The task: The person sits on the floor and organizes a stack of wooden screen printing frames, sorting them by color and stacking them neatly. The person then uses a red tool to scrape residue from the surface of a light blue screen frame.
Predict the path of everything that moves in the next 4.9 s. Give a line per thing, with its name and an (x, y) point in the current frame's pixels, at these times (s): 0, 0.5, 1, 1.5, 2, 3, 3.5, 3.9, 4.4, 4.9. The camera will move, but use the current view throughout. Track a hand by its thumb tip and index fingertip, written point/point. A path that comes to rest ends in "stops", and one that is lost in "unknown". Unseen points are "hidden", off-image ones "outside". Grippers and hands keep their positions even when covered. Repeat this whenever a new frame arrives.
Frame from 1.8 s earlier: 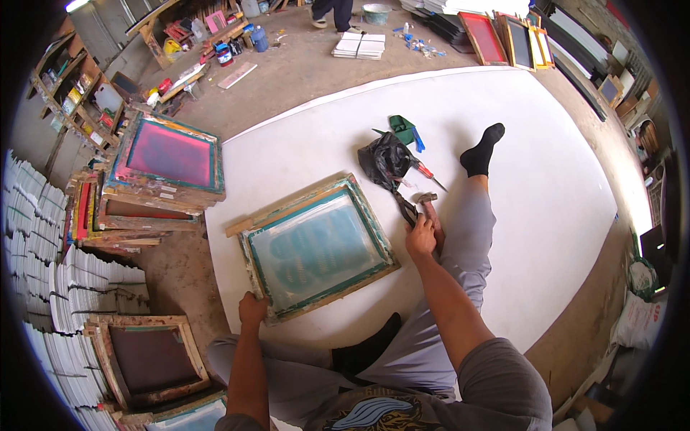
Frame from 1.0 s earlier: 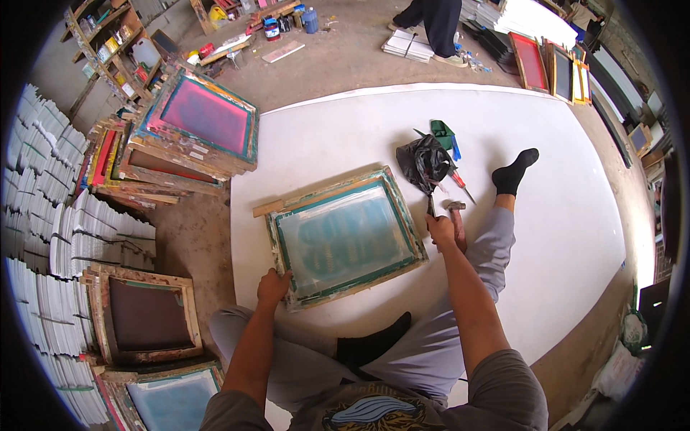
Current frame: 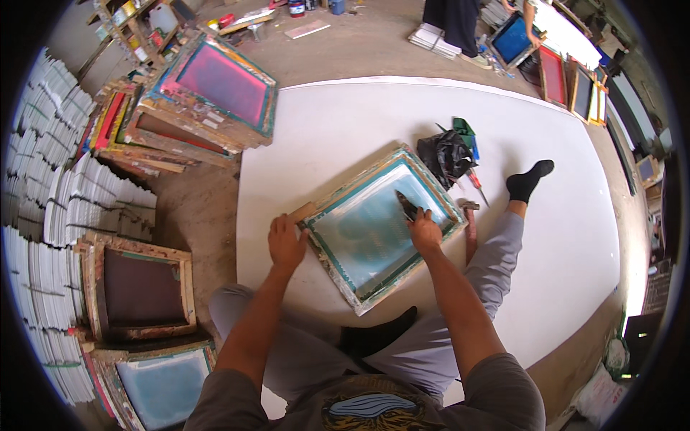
light blue wooden screen frame: (378, 226) (382, 227) (363, 220) (368, 223) (367, 223) (367, 219) (365, 213) (365, 212) (365, 213) (365, 217)
black pliers: (408, 207) (395, 200) stops
red and black screwdriver: hidden hidden (420, 210) (376, 236) (339, 248) (325, 238) (315, 241) stops
left hand: (307, 231)/(295, 218) (305, 222)/(294, 213) (288, 232)/(276, 231) (291, 218)/(287, 231) (296, 217)/(295, 230) (296, 217)/(295, 232) stops
right hand: (408, 222)/(421, 211) (437, 236)/(460, 228) (416, 222)/(430, 214) (375, 246)/(376, 235) (335, 251)/(336, 236) (324, 247)/(326, 232) (320, 254)/(318, 240) (318, 253)/(315, 238) (318, 255)/(316, 237) (323, 252)/(320, 240)

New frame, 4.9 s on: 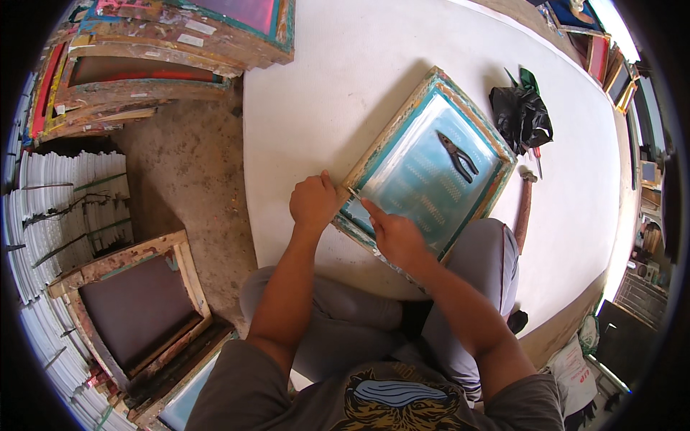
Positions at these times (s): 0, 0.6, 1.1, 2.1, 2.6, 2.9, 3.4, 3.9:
red and black screwdriver: (363, 203) (368, 202) (382, 207) (370, 200) (374, 199) (376, 199) (377, 197) (380, 204)
right hand: (374, 222)/(367, 202) (377, 213)/(369, 198) (384, 215)/(379, 199) (377, 220)/(371, 194) (381, 215)/(373, 196) (382, 213)/(373, 196) (384, 208)/(376, 194) (387, 203)/(375, 194)

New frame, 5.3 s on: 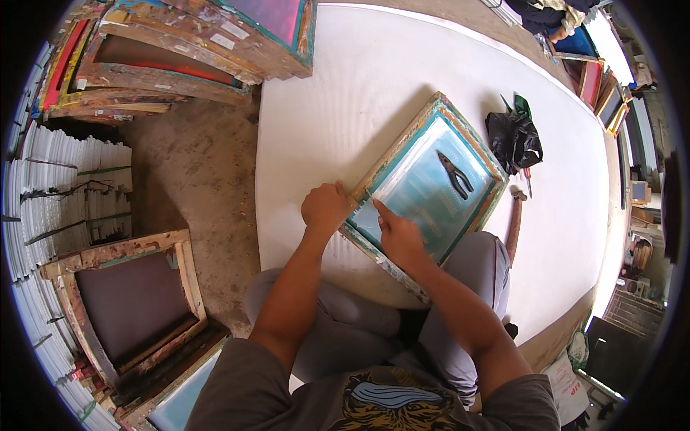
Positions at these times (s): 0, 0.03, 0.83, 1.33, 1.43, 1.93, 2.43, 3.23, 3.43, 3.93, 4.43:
right hand: (383, 221)/(379, 204) (382, 218)/(378, 201) (389, 215)/(382, 205) (393, 209)/(380, 203) (395, 209)/(381, 203) (396, 213)/(389, 197) (393, 213)/(386, 198) (387, 219)/(380, 201) (385, 218)/(380, 201) (393, 210)/(387, 193) (392, 215)/(386, 198)

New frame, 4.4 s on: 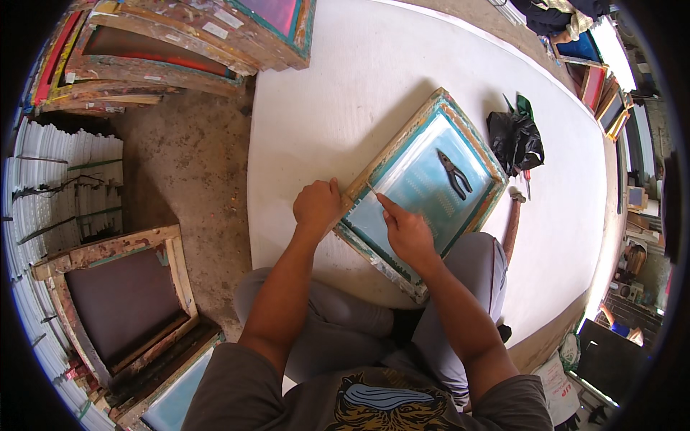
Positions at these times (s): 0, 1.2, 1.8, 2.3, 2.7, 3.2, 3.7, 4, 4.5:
right hand: (387, 214)/(381, 196) (392, 208)/(381, 199) (395, 206)/(388, 191) (391, 210)/(386, 188) (393, 213)/(397, 200) (394, 211)/(395, 196) (394, 212)/(391, 194) stops

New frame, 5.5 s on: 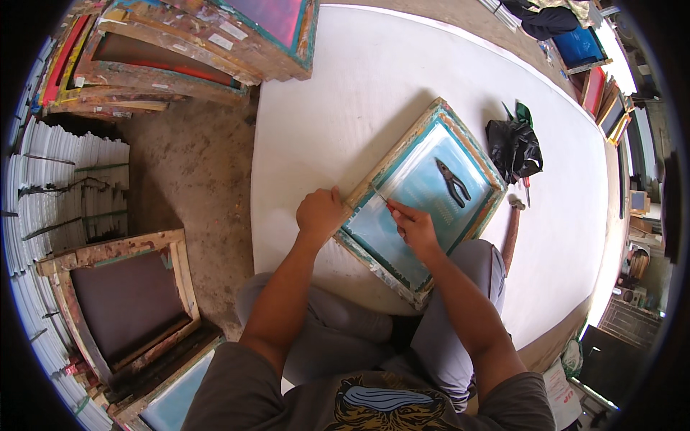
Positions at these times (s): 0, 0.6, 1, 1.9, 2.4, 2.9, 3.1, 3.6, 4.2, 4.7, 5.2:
red and black screwdriver: (389, 206) (395, 199) (393, 199) (393, 201) (400, 192) (397, 193) (394, 193) (396, 196) (399, 195) (408, 191) (401, 190)
right hand: (397, 212)/(391, 204) (401, 211)/(397, 197) (400, 211)/(396, 196) (398, 207)/(394, 196) (406, 203)/(402, 189) (403, 206)/(398, 191) (402, 209)/(396, 194) (399, 207)/(395, 192) (403, 203)/(402, 191) (412, 199)/(408, 186) (407, 202)/(403, 189)

